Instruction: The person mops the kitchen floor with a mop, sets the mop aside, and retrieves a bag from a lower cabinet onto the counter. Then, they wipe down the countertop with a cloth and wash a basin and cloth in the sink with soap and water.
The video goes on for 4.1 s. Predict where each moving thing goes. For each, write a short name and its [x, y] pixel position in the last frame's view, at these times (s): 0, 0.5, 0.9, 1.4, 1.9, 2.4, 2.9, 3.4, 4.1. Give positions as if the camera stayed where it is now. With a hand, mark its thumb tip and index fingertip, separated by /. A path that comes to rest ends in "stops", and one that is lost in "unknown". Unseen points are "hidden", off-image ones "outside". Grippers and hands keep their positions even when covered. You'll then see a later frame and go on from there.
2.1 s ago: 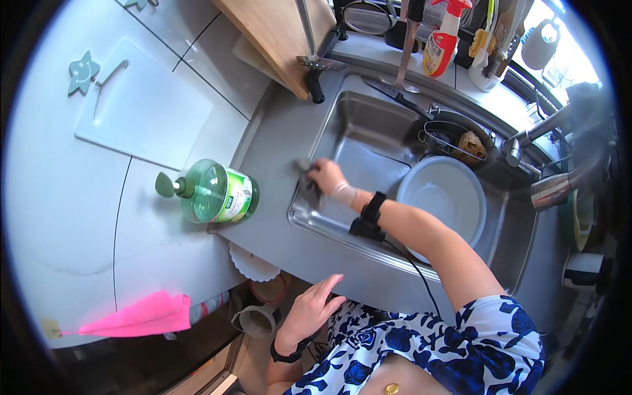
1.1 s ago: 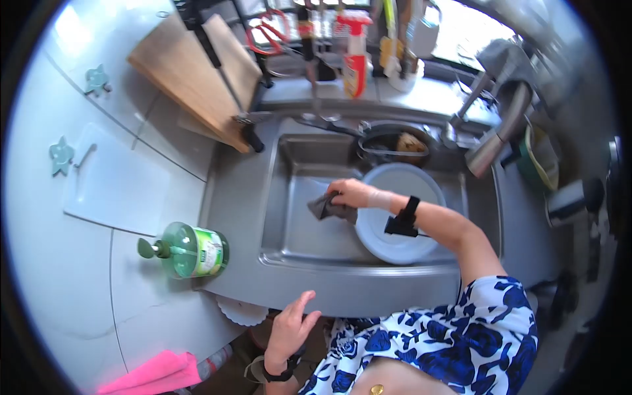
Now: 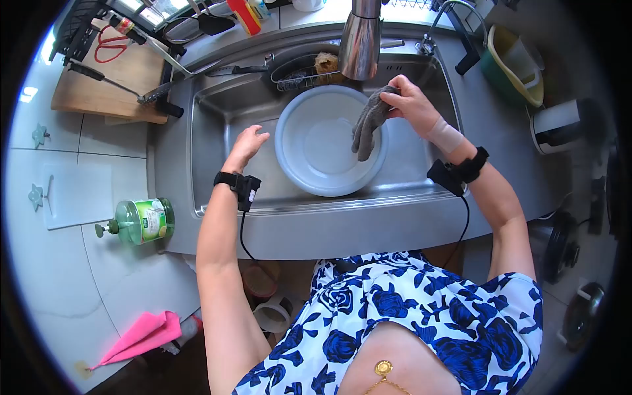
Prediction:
gray cloth: [369, 122] [432, 113] [410, 149] stops
white plastic basin: [330, 141] [331, 140] [331, 139] [349, 143] [362, 157] [374, 159] [398, 144] [362, 140] [324, 132]
left hand: [268, 135]/[260, 127] [289, 153]/[284, 149] [292, 170]/[289, 167] [282, 148]/[288, 143] [291, 159]/[301, 158] [302, 159]/[313, 162] [332, 129]/[344, 135] [288, 130]/[301, 130] [277, 142]/[281, 137]
right hand: [383, 92]/[385, 91] [439, 83]/[439, 82] [418, 63]/[422, 49] [397, 41]/[395, 33] [389, 46]/[391, 44] [411, 53]/[414, 55] [455, 63]/[440, 63] [417, 92]/[410, 86] [377, 88]/[372, 84]

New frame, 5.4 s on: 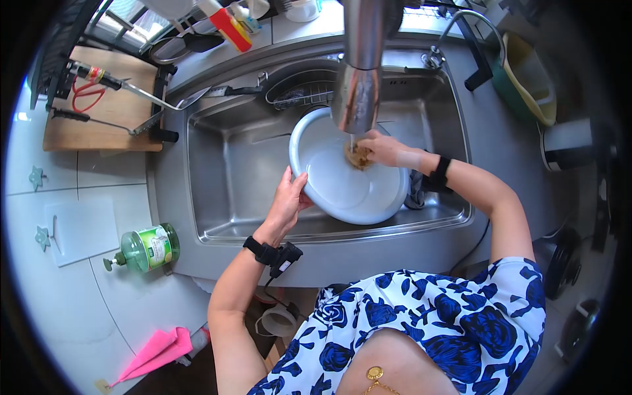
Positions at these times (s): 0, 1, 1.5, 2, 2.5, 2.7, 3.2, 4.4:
white plastic basin: [348, 168] [365, 159] [370, 162] [377, 160] [346, 168] [333, 165] [287, 165] [357, 159]
tan loofah sponge: [357, 154] [340, 195] [326, 151] [356, 131] [379, 183] [378, 174] [380, 148] [337, 201]
left hand: [305, 174]/[306, 166] [322, 166]/[320, 157] [331, 165]/[329, 155] [337, 165]/[333, 155] [302, 170]/[300, 159] [324, 202]/[317, 186] [292, 206]/[282, 199] [330, 178]/[324, 172]
right hand: [369, 156]/[361, 146] [349, 202]/[338, 195] [327, 145]/[325, 134] [362, 131]/[362, 124] [380, 183]/[377, 182] [380, 172]/[376, 168] [385, 145]/[378, 137] [333, 205]/[328, 205]

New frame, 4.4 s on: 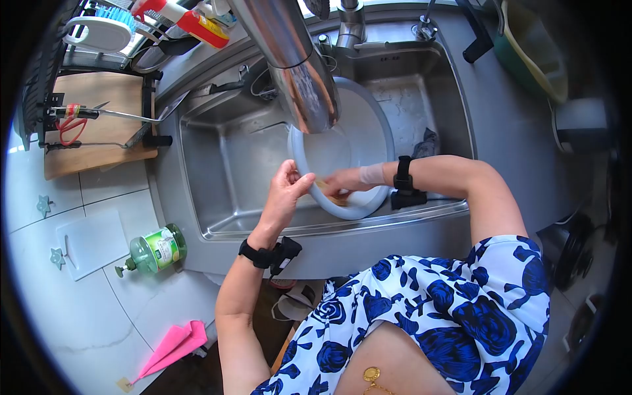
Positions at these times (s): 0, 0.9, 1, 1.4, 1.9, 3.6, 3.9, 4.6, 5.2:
white plastic basin: [342, 149] [356, 153] [360, 153] [360, 146] [363, 149] [198, 189] [197, 191] [308, 168] [345, 155]
tan loofah sponge: [331, 192] [369, 160] [360, 129] [325, 177] [335, 128] [348, 117] [335, 97] [295, 78] [295, 78]
left hand: [312, 173]/[308, 166] [317, 171]/[311, 155] [319, 170]/[315, 155] [312, 162]/[313, 152] [315, 161]/[316, 151] [228, 242]/[215, 239] [228, 242]/[215, 239] [266, 200]/[265, 191] [298, 187]/[299, 181]
right hand: [326, 196]/[322, 196] [374, 164]/[373, 163] [366, 130]/[364, 130] [337, 184]/[322, 179] [337, 129]/[337, 122] [359, 127]/[354, 126] [335, 95]/[333, 93] [372, 53]/[380, 31] [377, 56]/[379, 51]

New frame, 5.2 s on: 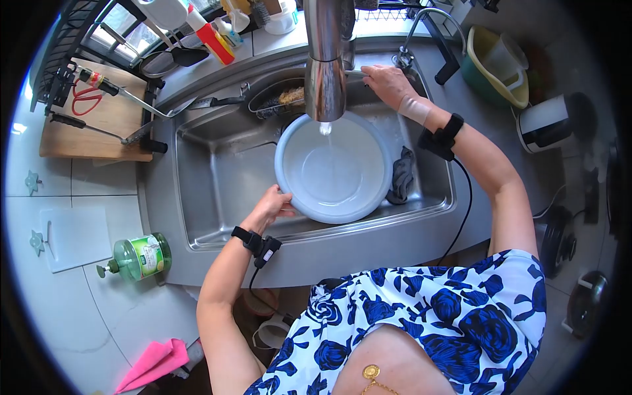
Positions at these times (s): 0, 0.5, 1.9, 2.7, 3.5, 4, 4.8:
gray cloth: [401, 176] [401, 176] [328, 215] [192, 211] [178, 224] [193, 219] [185, 217]
left hand: [291, 194]/[291, 190] [282, 192]/[273, 186] [284, 227]/[281, 210] [170, 198]/[180, 190] [148, 206]/[168, 199] [168, 211]/[169, 204] [185, 248]/[181, 237]
right hand: [366, 77]/[368, 73] [395, 123]/[397, 124] [346, 203]/[352, 200] [223, 197]/[222, 192] [222, 209]/[217, 191] [203, 195]/[208, 186] [242, 212]/[240, 204]

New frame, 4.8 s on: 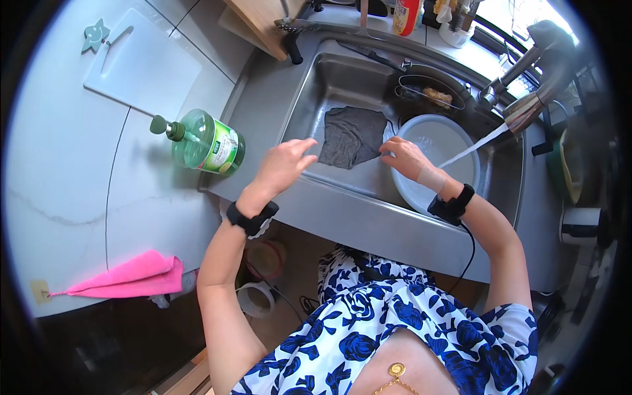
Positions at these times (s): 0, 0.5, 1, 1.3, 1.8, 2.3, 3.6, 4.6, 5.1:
gray cloth: [353, 136] [353, 136] [353, 136] [353, 136] [353, 136] [342, 132] [349, 88] [345, 79] [339, 98]
left hand: [312, 157]/[311, 144] [134, 145]/[136, 139] [146, 114]/[163, 113] [152, 114]/[167, 116] [145, 146]/[138, 135] [255, 146]/[258, 138] [328, 90]/[349, 96] [338, 90]/[355, 96] [340, 103]/[342, 104]
right hand: [386, 158]/[383, 151] [280, 155]/[274, 160] [162, 114]/[155, 125] [163, 118]/[155, 127] [319, 100]/[313, 96] [347, 146]/[351, 129] [332, 98]/[336, 104] [341, 92]/[346, 100] [342, 98]/[339, 94]

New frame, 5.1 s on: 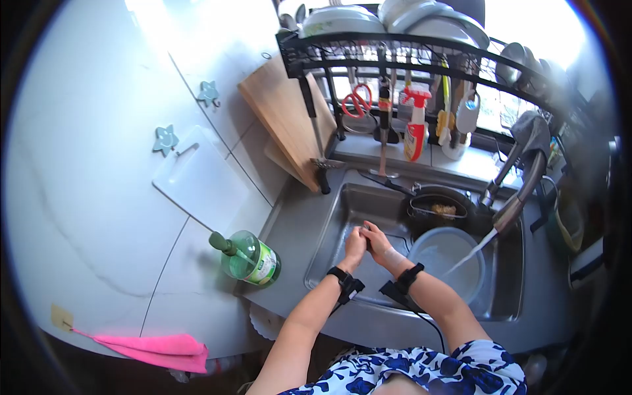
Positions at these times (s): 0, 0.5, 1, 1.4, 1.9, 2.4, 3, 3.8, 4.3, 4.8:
gray cloth: [363, 231] [375, 228] [384, 228] [372, 233] [387, 227] [374, 224] [373, 225] [378, 229] [375, 237] [390, 240]
left hand: [363, 230]/[363, 231] [368, 228]/[370, 228] [370, 227]/[371, 223] [353, 224]/[361, 230] [369, 227]/[374, 227] [349, 220]/[355, 220] [348, 217]/[355, 215] [359, 222]/[361, 209] [348, 226]/[354, 229] [351, 230]/[360, 233]
right hand: [365, 227]/[362, 223] [369, 220]/[370, 218] [367, 227]/[368, 226] [361, 240]/[362, 234] [368, 218]/[373, 224] [377, 232]/[377, 225] [378, 228]/[376, 224] [369, 236]/[367, 230] [385, 267]/[382, 267] [493, 240]/[492, 244]

